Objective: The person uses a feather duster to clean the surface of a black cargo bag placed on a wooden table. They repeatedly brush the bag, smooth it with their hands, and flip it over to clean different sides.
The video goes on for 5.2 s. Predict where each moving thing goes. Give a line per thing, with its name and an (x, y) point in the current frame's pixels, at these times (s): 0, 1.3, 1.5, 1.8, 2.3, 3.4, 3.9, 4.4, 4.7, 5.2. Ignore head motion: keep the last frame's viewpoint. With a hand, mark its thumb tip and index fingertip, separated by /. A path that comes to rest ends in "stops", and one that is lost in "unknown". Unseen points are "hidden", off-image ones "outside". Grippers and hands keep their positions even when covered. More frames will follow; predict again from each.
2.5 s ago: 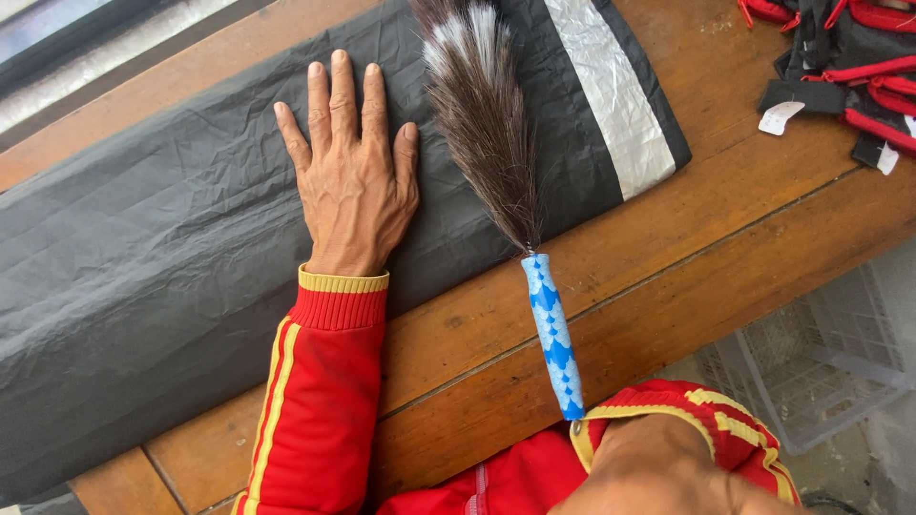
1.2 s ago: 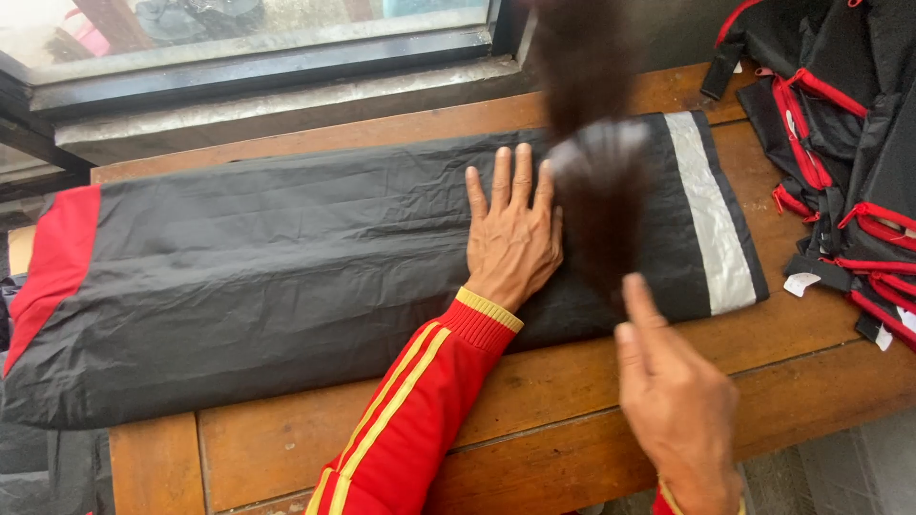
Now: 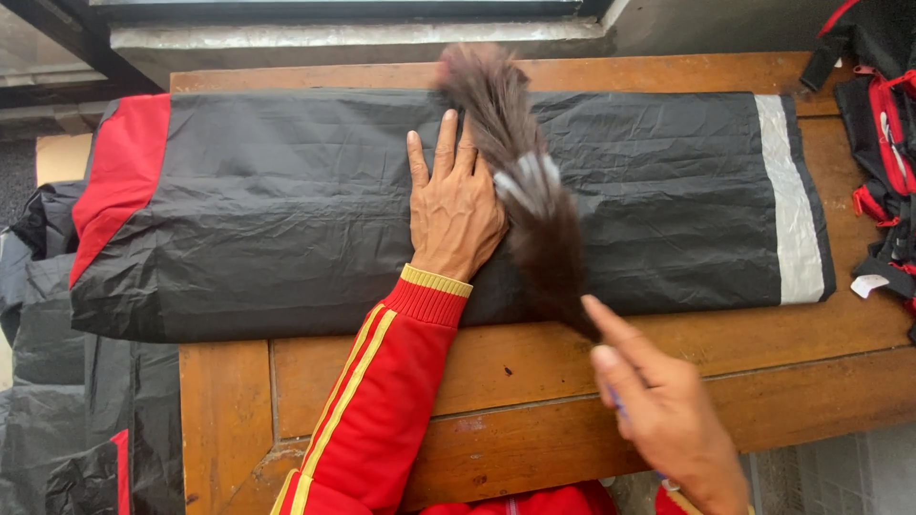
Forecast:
feather duster with blue handle: (550, 246) (462, 237) (428, 240) (428, 228) (492, 218) (424, 264) (395, 235) stops
left hand: (488, 182)/(482, 145) (393, 169)/(388, 117) (380, 163)/(357, 102) (372, 144)/(337, 94) (436, 154)/(404, 109) (442, 191)/(427, 141) (423, 195)/(407, 147) (323, 183)/(271, 125) (322, 181)/(253, 119) (475, 327)/(423, 230)
right hand: (604, 360)/(594, 303) (498, 362)/(487, 298) (481, 346)/(473, 283) (446, 347)/(443, 284) (527, 320)/(529, 263) (432, 325)/(437, 271) (420, 184)/(418, 142) (409, 185)/(417, 141) (413, 185)/(418, 140) (464, 156)/(477, 109)

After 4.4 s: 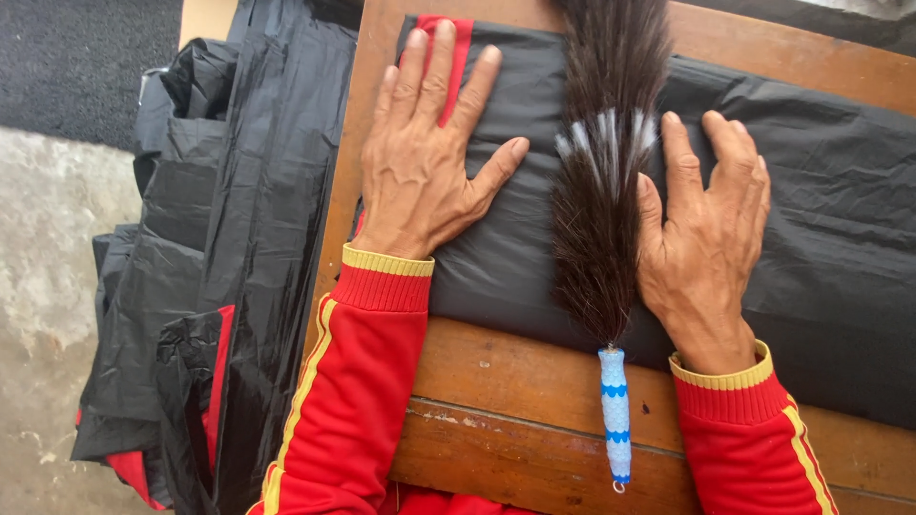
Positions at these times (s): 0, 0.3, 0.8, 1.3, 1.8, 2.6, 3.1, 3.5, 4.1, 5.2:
feather duster with blue handle: (601, 222) (601, 222) (601, 222) (657, 266) (336, 229) (539, 270) (497, 230) (653, 301) (320, 242) (658, 200)
left hand: (525, 140)/(493, 50) (526, 137)/(478, 38) (660, 371)/(655, 247) (613, 390)/(604, 307) (360, 330)/(347, 271) (499, 368)/(494, 313) (476, 392)/(479, 302) (586, 398)/(638, 422) (361, 347)/(388, 343) (652, 417)/(638, 383)
right hand: (645, 177)/(674, 120) (646, 177)/(675, 118) (727, 156)/(766, 93) (738, 166)/(770, 111) (725, 166)/(761, 109) (720, 167)/(758, 111) (721, 167)/(760, 111) (705, 180)/(755, 122) (719, 168)/(759, 111) (780, 233)/(751, 135)

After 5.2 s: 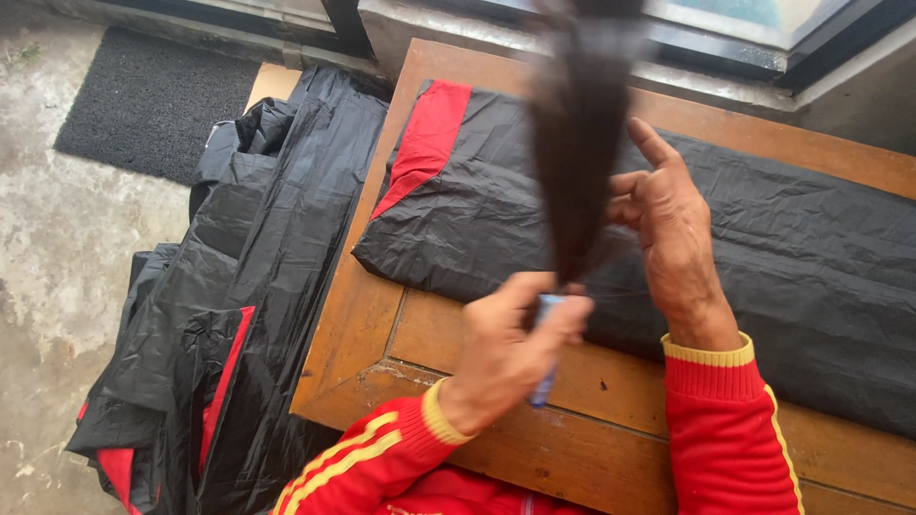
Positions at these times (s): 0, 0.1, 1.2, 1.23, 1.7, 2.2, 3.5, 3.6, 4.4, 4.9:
feather duster with blue handle: (578, 164) (659, 161) (725, 173) (725, 174) (716, 176) (647, 177) (675, 261) (752, 262) (718, 287) (715, 298)
left hand: (579, 310)/(573, 297) (650, 319)/(620, 315) (531, 168)/(494, 102) (513, 162)/(474, 98) (475, 143)/(440, 85) (531, 140)/(530, 98) (525, 138)/(525, 97) (526, 139)/(523, 97) (628, 202)/(635, 152) (685, 250)/(698, 199)
right hand: (647, 179)/(637, 134) (651, 176)/(649, 143) (719, 184)/(737, 146) (718, 185)/(737, 147) (709, 182)/(728, 143) (610, 267)/(639, 204) (683, 342)/(684, 294) (741, 344)/(744, 302) (725, 370)/(712, 322) (736, 375)/(745, 323)

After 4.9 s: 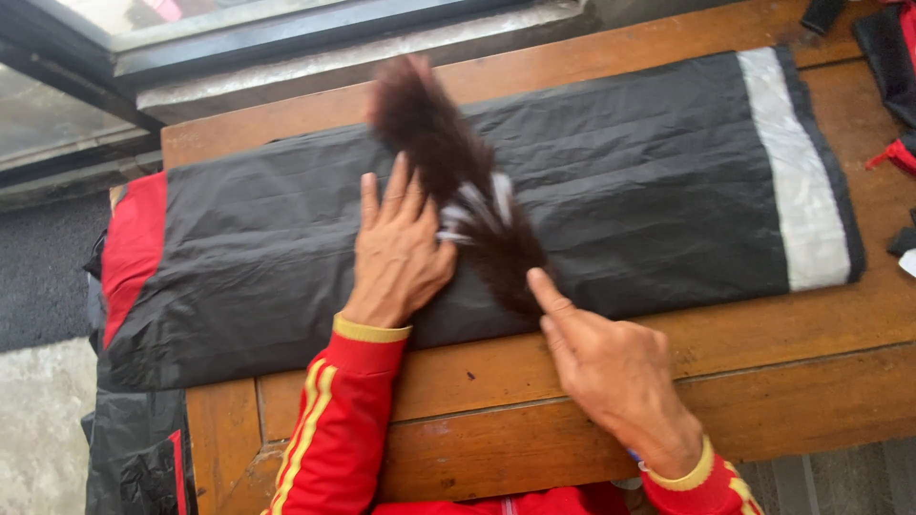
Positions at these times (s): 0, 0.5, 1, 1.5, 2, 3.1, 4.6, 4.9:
feather duster with blue handle: (508, 260) (640, 223) (653, 254) (660, 245) (755, 198) (667, 214) (636, 207) (538, 253)
left hand: (464, 226)/(452, 173) (614, 230)/(635, 181) (639, 233)/(644, 191) (644, 235)/(643, 189) (661, 232)/(641, 160) (463, 211)/(439, 154) (440, 193)/(426, 149) (436, 194)/(424, 157)
right hand: (555, 325)/(543, 273) (682, 304)/(674, 249) (714, 324)/(704, 268) (715, 320)/(701, 263) (755, 298)/(761, 242) (683, 293)/(679, 242) (635, 305)/(643, 244) (585, 319)/(575, 266)

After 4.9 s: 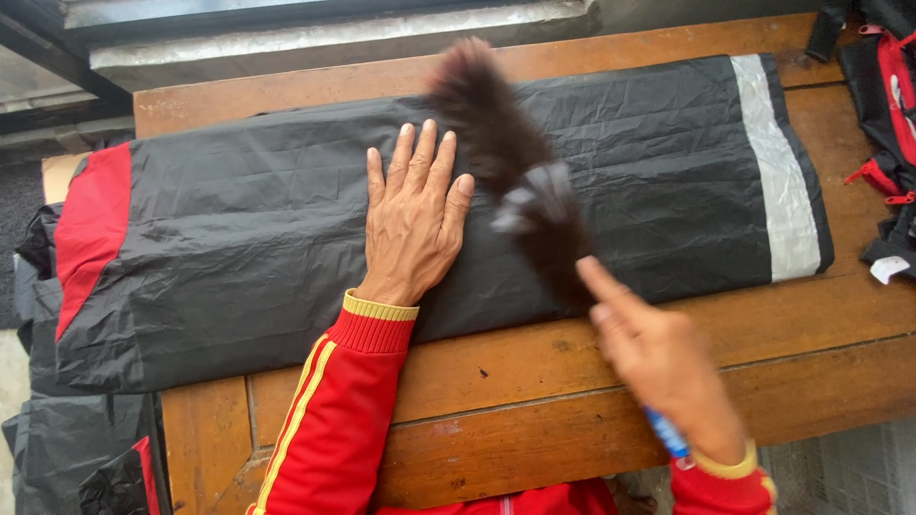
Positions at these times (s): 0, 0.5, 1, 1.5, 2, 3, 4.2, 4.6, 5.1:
feather duster with blue handle: (558, 250) (531, 298) (593, 315) (673, 219) (508, 226) (643, 179) (304, 268) (149, 409) (519, 104)
left hand: (464, 184)/(451, 144) (467, 194)/(459, 156) (479, 188)/(462, 141) (447, 169)/(437, 128) (307, 141)/(327, 107) (320, 142)/(340, 110) (431, 168)/(400, 129) (436, 182)/(417, 143) (403, 171)/(352, 106)
right hand: (604, 317)/(594, 265) (598, 366)/(584, 317) (638, 400)/(633, 348) (668, 314)/(684, 253) (549, 293)/(537, 242) (649, 270)/(655, 219) (382, 340)/(346, 288) (260, 426)/(222, 394) (604, 146)/(586, 122)

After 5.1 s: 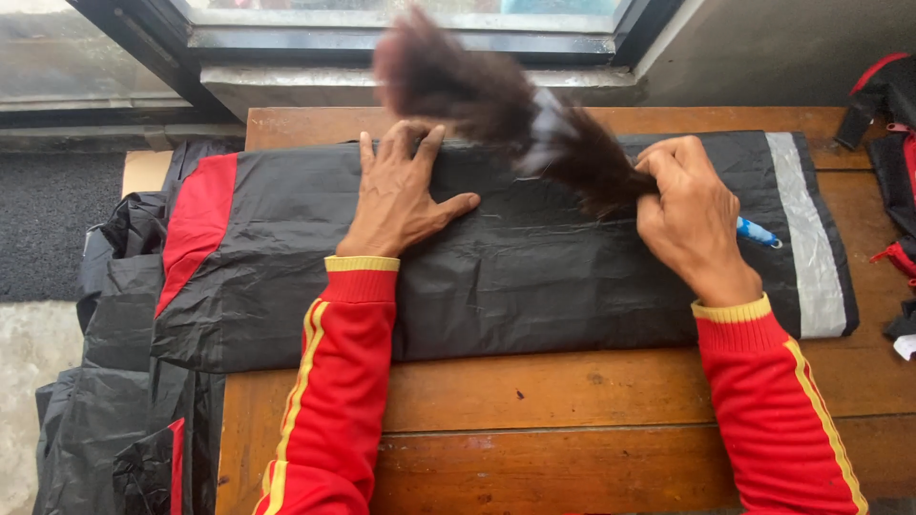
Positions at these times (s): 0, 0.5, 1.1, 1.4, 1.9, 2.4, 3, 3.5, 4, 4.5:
feather duster with blue handle: (590, 160) (601, 201) (808, 204) (872, 228) (875, 242) stops
black cargo bag with red patch and silver stripe: (501, 250) (518, 274) (520, 274) (519, 278) (516, 290) (509, 323) (508, 337) (524, 363) (501, 175) (498, 273)
left hand: (476, 204)/(440, 145) (478, 231)/(445, 165) (462, 236)/(426, 167) (462, 241)/(429, 170) (444, 277)/(427, 192) (398, 309)/(388, 243) (383, 317)/(403, 242) (343, 316)/(327, 291) (245, 207)/(259, 236) (290, 378)/(327, 347)
right hand: (660, 204)/(645, 182) (629, 231)/(650, 215) (800, 245)/(842, 257) (853, 266)/(896, 277) (610, 229)/(633, 146) (635, 270)/(648, 193) (643, 276)/(660, 252) (688, 293)/(715, 283) (834, 268)/(802, 229) (736, 366)/(695, 339)

